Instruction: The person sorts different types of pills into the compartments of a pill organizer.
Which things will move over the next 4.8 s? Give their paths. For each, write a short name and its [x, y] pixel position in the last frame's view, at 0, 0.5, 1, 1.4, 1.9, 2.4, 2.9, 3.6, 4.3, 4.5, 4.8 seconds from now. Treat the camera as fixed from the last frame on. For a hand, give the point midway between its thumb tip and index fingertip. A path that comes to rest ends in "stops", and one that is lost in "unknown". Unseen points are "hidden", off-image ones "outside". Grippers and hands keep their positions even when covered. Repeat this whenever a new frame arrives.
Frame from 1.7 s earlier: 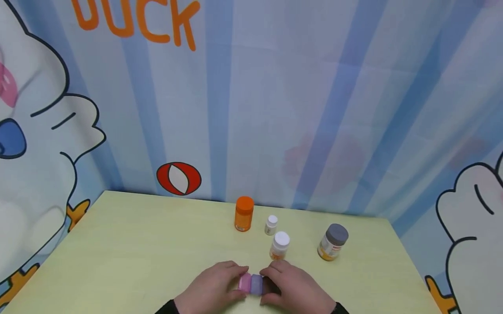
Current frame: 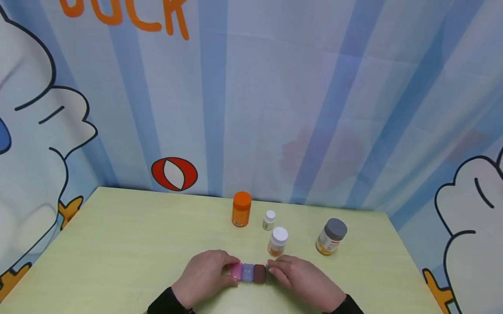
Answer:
gray pill bottle with white and yellow label: [328, 242] [328, 242] [328, 242] [328, 242] [328, 242] [325, 244] [297, 270] [261, 303] stops
gray bottle cap with orange inner rim: [336, 229] [336, 229] [336, 229] [336, 229] [336, 229] [332, 230] [304, 256] [265, 292] stops
left hand: [240, 266] [240, 266] [240, 266] [240, 266] [241, 266] [241, 265] [242, 258] [265, 289] [264, 290] stops
right hand: [267, 260] [270, 253] [271, 252] [271, 252] [320, 217] [323, 222] [293, 249] [258, 280] stops

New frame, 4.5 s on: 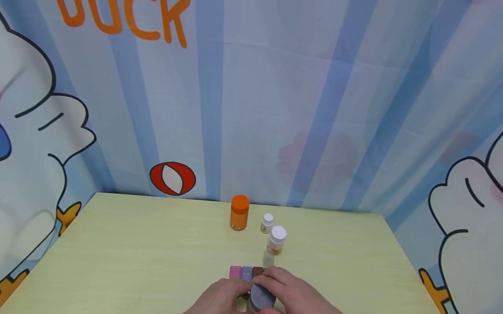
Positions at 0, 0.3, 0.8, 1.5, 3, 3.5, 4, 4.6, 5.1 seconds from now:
gray bottle cap with orange inner rim: [263, 296] [263, 295] [262, 294] [262, 294] [262, 296] [263, 294] [300, 256] [315, 254] [315, 251]
left hand: [262, 295] [262, 296] [261, 294] [262, 294] [261, 294] [261, 294] [261, 295] [261, 295] [259, 279]
right hand: [254, 283] [256, 285] [258, 284] [258, 281] [255, 285] [256, 281] [290, 250] [312, 253] [274, 281]

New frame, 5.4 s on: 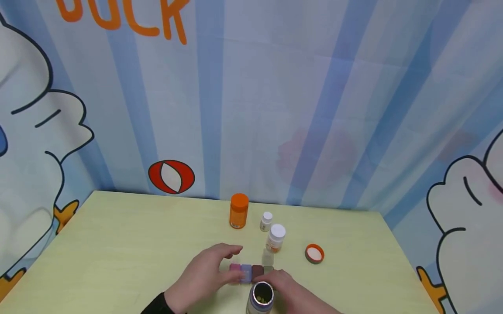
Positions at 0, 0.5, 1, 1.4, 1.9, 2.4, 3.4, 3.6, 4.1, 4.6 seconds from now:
gray pill bottle with white and yellow label: [260, 300] [289, 269] [289, 269] [283, 267] [282, 267] [282, 267] [283, 271] [283, 271] [289, 273] [286, 282]
left hand: [246, 254] [245, 265] stops
right hand: [258, 288] [279, 264] [283, 261] [280, 260] [281, 259] [282, 260] [279, 265] [279, 264] [288, 264] [280, 277]

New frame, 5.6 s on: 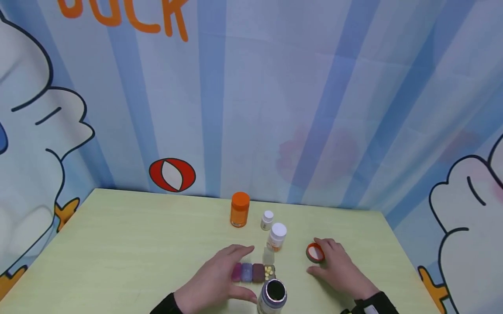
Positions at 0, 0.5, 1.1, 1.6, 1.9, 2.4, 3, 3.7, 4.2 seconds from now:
gray bottle cap with orange inner rim: [315, 253] [295, 271] [277, 289] stops
left hand: [258, 265] [276, 287] stops
right hand: [306, 246] [286, 262] [272, 280] [267, 281] [265, 284] [270, 277] stops

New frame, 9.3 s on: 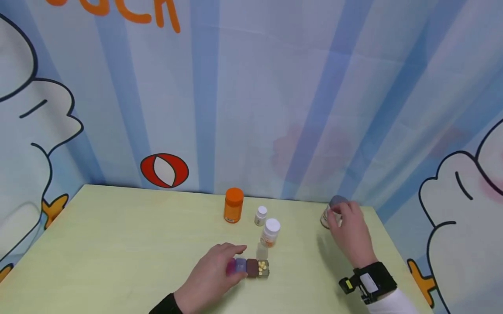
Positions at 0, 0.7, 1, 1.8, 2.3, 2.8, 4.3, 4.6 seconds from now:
white pill bottle with orange label: [270, 233] [270, 233] [270, 233] [270, 233] [270, 233] [270, 233] [275, 240] [271, 269]
left hand: [247, 255] [239, 259] stops
right hand: [321, 208] [265, 247] [263, 257] [249, 263] [248, 260] [250, 241] [272, 227] [266, 254]

